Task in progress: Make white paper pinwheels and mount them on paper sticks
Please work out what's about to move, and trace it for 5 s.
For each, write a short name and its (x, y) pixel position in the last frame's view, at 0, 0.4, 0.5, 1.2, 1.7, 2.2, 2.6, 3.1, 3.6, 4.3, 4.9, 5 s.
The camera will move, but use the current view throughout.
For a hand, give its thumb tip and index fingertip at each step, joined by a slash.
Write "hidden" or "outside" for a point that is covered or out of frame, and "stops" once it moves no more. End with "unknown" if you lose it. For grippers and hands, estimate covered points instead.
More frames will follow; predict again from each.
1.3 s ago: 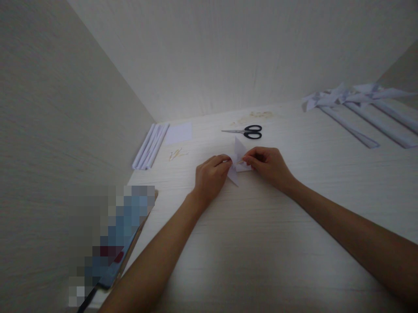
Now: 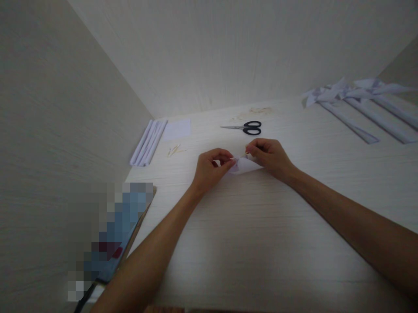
left hand: (236, 161)/(233, 160) (235, 161)/(236, 157) (235, 161)/(236, 157) (238, 162)/(234, 155) (238, 162)/(237, 158) (239, 164)/(239, 161) stops

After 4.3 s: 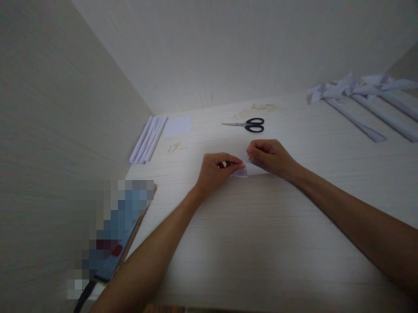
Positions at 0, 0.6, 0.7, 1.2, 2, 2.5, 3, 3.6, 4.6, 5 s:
white paper pinwheel head: (247, 168) (246, 166) (246, 166) (246, 166) (245, 166) (245, 165) (245, 166) (240, 160) (239, 154) (240, 158)

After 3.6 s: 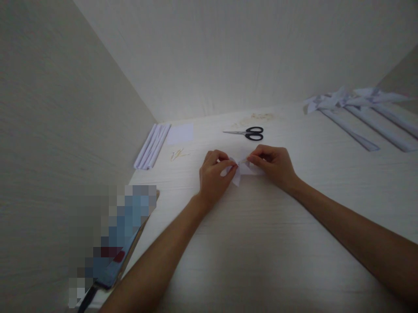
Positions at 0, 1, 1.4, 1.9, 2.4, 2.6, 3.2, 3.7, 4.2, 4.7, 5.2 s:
white paper pinwheel head: (241, 168) (240, 162) (241, 165) (241, 166) (240, 164) (238, 161) (238, 159) (236, 162) (238, 161) stops
wooden toothpick: (246, 161) (247, 160) (247, 161) (245, 162) (245, 158) (245, 157) (247, 156) (243, 162) (230, 165) stops
left hand: (236, 166)/(237, 165) (234, 163)/(237, 161) (236, 166)/(238, 165) (236, 167)/(238, 166) (236, 164)/(235, 164) (229, 160)/(226, 157) (219, 151)/(231, 154) (229, 158)/(232, 163) (228, 157)/(234, 161) stops

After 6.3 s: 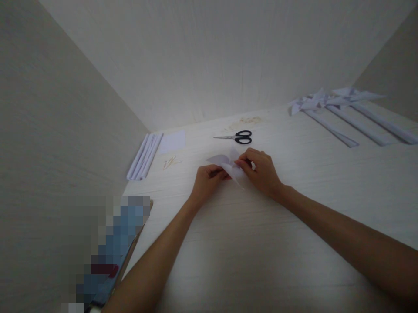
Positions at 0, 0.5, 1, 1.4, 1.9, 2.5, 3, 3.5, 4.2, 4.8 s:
left hand: (228, 173)/(232, 173) (227, 174)/(232, 173) (228, 175)/(234, 174) (226, 172)/(232, 173) (223, 174)/(232, 174) (221, 174)/(229, 173) (218, 170)/(222, 171) (222, 170)/(228, 171) (221, 167)/(223, 167) (219, 167)/(220, 165)
right hand: (236, 161)/(241, 167) (235, 162)/(240, 169) (233, 165)/(238, 171) (236, 163)/(238, 166) (233, 168)/(234, 170) (240, 158)/(240, 150) (238, 164)/(241, 157) (232, 168)/(232, 168) (235, 166)/(234, 168) (233, 169)/(233, 172)

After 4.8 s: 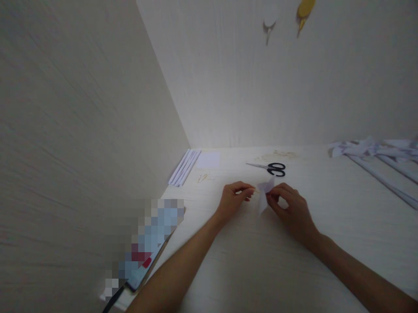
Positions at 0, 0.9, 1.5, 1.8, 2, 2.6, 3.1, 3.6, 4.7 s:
white paper pinwheel head: (265, 191) (270, 187) (289, 179) (286, 182) (283, 182) (281, 184) (277, 186) stops
rolled white paper stick: hidden (194, 158) (246, 207) (245, 214) (251, 221) (250, 230) (242, 229) (238, 223) (237, 222)
wooden toothpick: (257, 190) hidden hidden hidden hidden hidden (267, 188) (264, 184) (265, 185)
left hand: (254, 190)/(255, 189) (197, 161)/(197, 161) (254, 189)/(258, 184) (250, 188)/(255, 186) (260, 198)/(258, 187) (255, 188)/(257, 189) (263, 194)/(265, 186) (261, 188)/(263, 184) (261, 190)/(261, 181)
right hand: (268, 196)/(268, 198) (273, 192)/(271, 194) (289, 186)/(287, 184) (285, 186)/(284, 185) (283, 187)/(281, 186) (280, 188)/(278, 186) (278, 189)/(277, 189) stops

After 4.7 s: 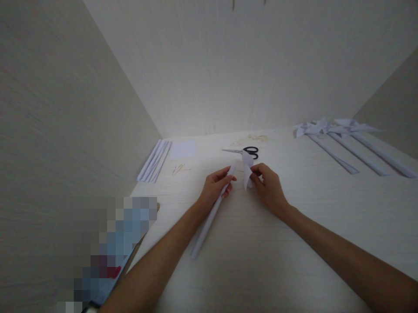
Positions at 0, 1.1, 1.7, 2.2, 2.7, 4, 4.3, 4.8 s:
white paper pinwheel head: (248, 170) (246, 171) (243, 173) (242, 171) (243, 173) (220, 155) (223, 151) (230, 152)
rolled white paper stick: (214, 211) (215, 216) (214, 216) (213, 215) (213, 219) (239, 202) (236, 202) (235, 204)
right hand: (252, 173)/(249, 174) (248, 175)/(248, 178) (247, 175)/(247, 179) (247, 175)/(246, 178) (245, 176)/(243, 178) (231, 196)/(242, 200) (236, 188)/(242, 186) (254, 180)/(247, 171)

